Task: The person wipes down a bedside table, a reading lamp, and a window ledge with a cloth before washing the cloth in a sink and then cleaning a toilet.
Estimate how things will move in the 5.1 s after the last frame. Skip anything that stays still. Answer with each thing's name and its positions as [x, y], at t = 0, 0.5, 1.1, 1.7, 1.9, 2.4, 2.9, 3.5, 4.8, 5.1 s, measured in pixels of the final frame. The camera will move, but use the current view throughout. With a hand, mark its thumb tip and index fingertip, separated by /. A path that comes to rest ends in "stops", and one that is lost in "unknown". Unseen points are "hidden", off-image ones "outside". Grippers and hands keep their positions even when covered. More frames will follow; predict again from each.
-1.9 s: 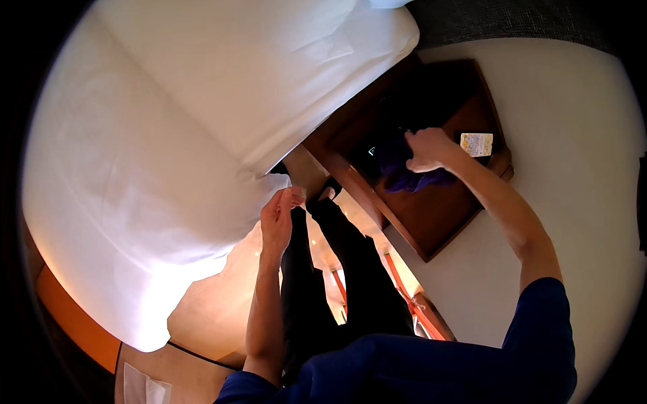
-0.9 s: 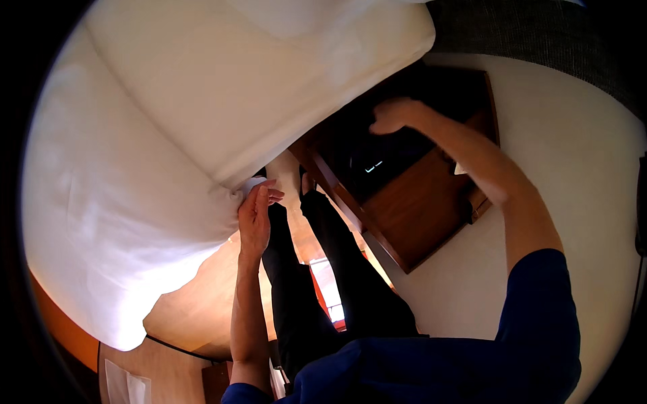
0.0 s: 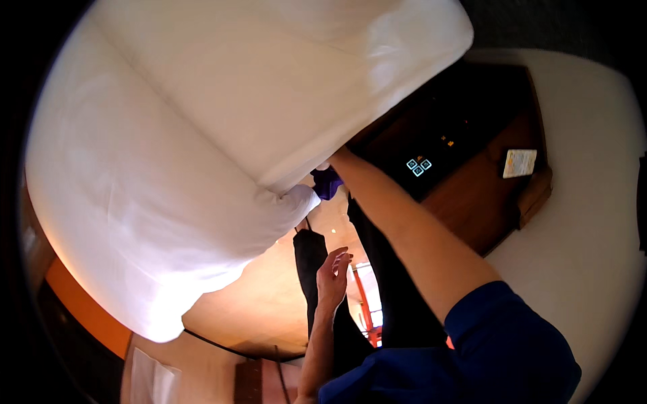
purple cloth: [327, 182] [360, 198] [429, 288] [406, 240] [442, 267] [470, 225] [528, 139] [530, 135] [550, 153] [534, 175]
black smartphone: hidden hidden [515, 150] [515, 150] [515, 150] [515, 150] [501, 145] hidden [486, 210] [486, 210]
brown tissue box: [535, 197] [535, 197] [535, 197] [535, 197] [535, 197] [535, 197] [535, 197] [535, 197] [502, 140] [508, 139]
left hand: [346, 256]/[346, 250] [286, 281]/[286, 276] [300, 269]/[299, 262] [363, 246]/[354, 215] [424, 255]/[427, 247] [508, 172]/[532, 141] [491, 183]/[507, 124] [552, 203]/[554, 192] [508, 148]/[489, 111] [514, 148]/[493, 108]
right hand: [313, 156]/[323, 140] [370, 208]/[374, 191] [446, 303]/[464, 286] [403, 270]/[416, 223] [452, 284]/[462, 245] [447, 236]/[477, 223] [513, 141]/[536, 130] [513, 139]/[536, 134] [539, 164]/[556, 154] [522, 181]/[536, 181]

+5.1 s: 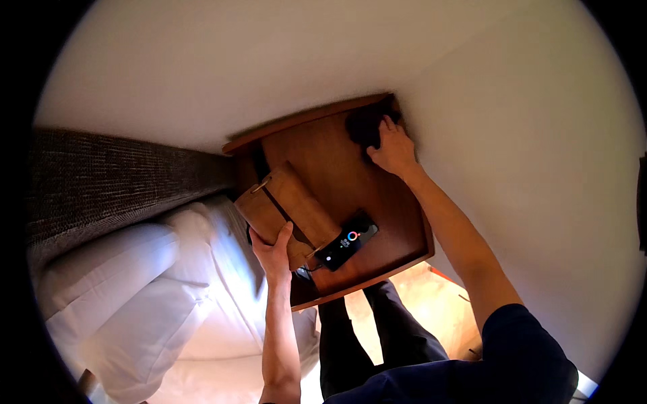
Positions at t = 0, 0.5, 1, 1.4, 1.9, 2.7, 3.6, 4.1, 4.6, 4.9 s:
purple cloth: [370, 125] [391, 202] [369, 298] [368, 148] [404, 258] hidden hidden hidden hidden hidden
brown tissue box: [286, 214] [309, 172] [342, 153] [345, 149] [376, 150] stops
left hand: [288, 224]/[263, 215] [312, 177]/[285, 169] [346, 151]/[312, 146] [343, 150]/[311, 144] [360, 154]/[331, 148] [271, 272]/[275, 268] unknown
right hand: [368, 148]/[379, 122] [393, 212]/[413, 193] [380, 299]/[377, 280] [378, 148]/[383, 129] [413, 261]/[417, 254] unknown

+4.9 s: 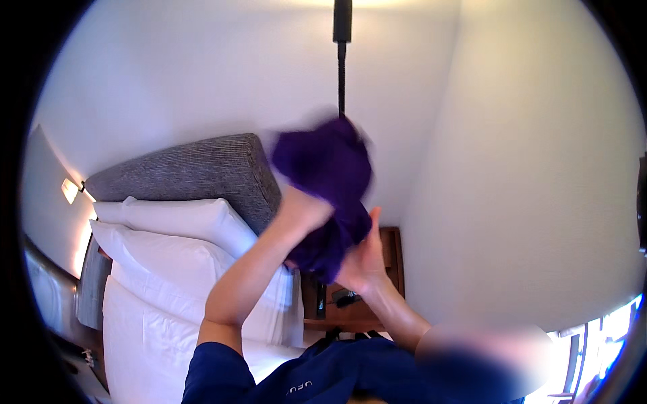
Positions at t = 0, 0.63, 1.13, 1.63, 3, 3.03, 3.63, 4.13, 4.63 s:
purple cloth: [326, 187] [249, 71] [404, 244] [366, 320] outside outside outside hidden hidden
left hand: [349, 171]/[337, 142] [349, 76]/[346, 80] [393, 89]/[383, 92] [314, 314]/[313, 311] outside outside outside unknown
right hand: [379, 207]/[320, 203] outside [428, 228]/[429, 217] [364, 325]/[374, 314] outside outside outside unknown

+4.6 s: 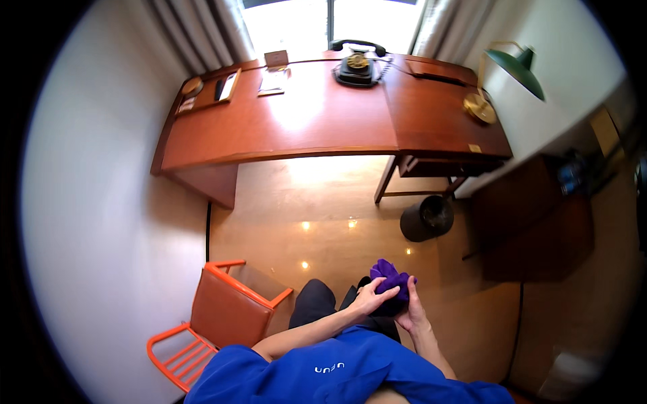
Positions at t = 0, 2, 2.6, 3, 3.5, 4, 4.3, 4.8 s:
purple cloth: [390, 286] [330, 126] [336, 110] [347, 84] [380, 87] [393, 94] [392, 93] [386, 93]
left hand: [395, 286]/[391, 279] [283, 188]/[277, 184] [311, 135]/[306, 127] [309, 135]/[304, 127] [346, 99]/[350, 93] [333, 105]/[338, 99] [307, 109]/[313, 102] [315, 104]/[321, 96]
right hand: [412, 279]/[389, 278] [327, 130]/[328, 123] [337, 113]/[339, 108] [341, 88]/[344, 83] [373, 88]/[380, 84] [387, 93]/[394, 91] [389, 93]/[394, 91] [381, 95]/[386, 92]

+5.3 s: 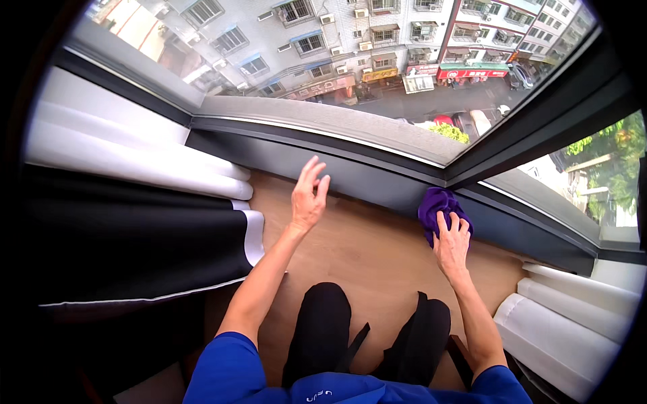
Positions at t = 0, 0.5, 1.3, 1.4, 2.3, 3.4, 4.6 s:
purple cloth: [442, 213] [238, 161] hidden hidden [411, 272] [534, 274] [549, 282]
left hand: [321, 188]/[307, 180] [234, 265]/[217, 259] [268, 262]/[257, 259] [268, 262]/[258, 259] [262, 256]/[247, 253] [471, 247]/[493, 236] [464, 244]/[482, 232]
right hand: [437, 234]/[442, 211] [238, 175]/[232, 154] [211, 218]/[207, 211] [211, 225]/[207, 218] [413, 265]/[431, 263] [537, 280]/[543, 283] [564, 272]/[561, 276]

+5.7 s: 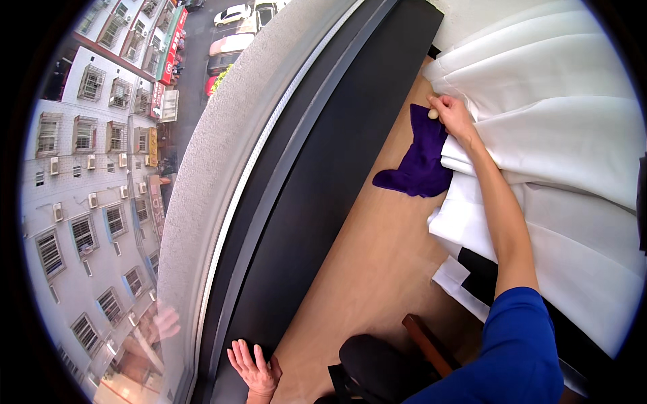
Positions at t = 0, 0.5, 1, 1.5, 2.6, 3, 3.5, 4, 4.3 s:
purple cloth: [421, 162] [419, 156] [445, 152] [326, 304] [298, 352] outside [426, 397] outside outside
left hand: [266, 356]/[255, 344] [268, 352]/[257, 340] [260, 349]/[246, 339] [290, 381]/[272, 379] [313, 403]/outside outside outside [366, 396]/outside [366, 399]/outside
right hand: [429, 99]/[435, 109] [410, 162]/[410, 144] [456, 131]/[457, 119] [328, 257]/[329, 239] [262, 339]/[253, 331] outside [409, 394]/[405, 383] [464, 394]/[458, 388] outside/[469, 400]

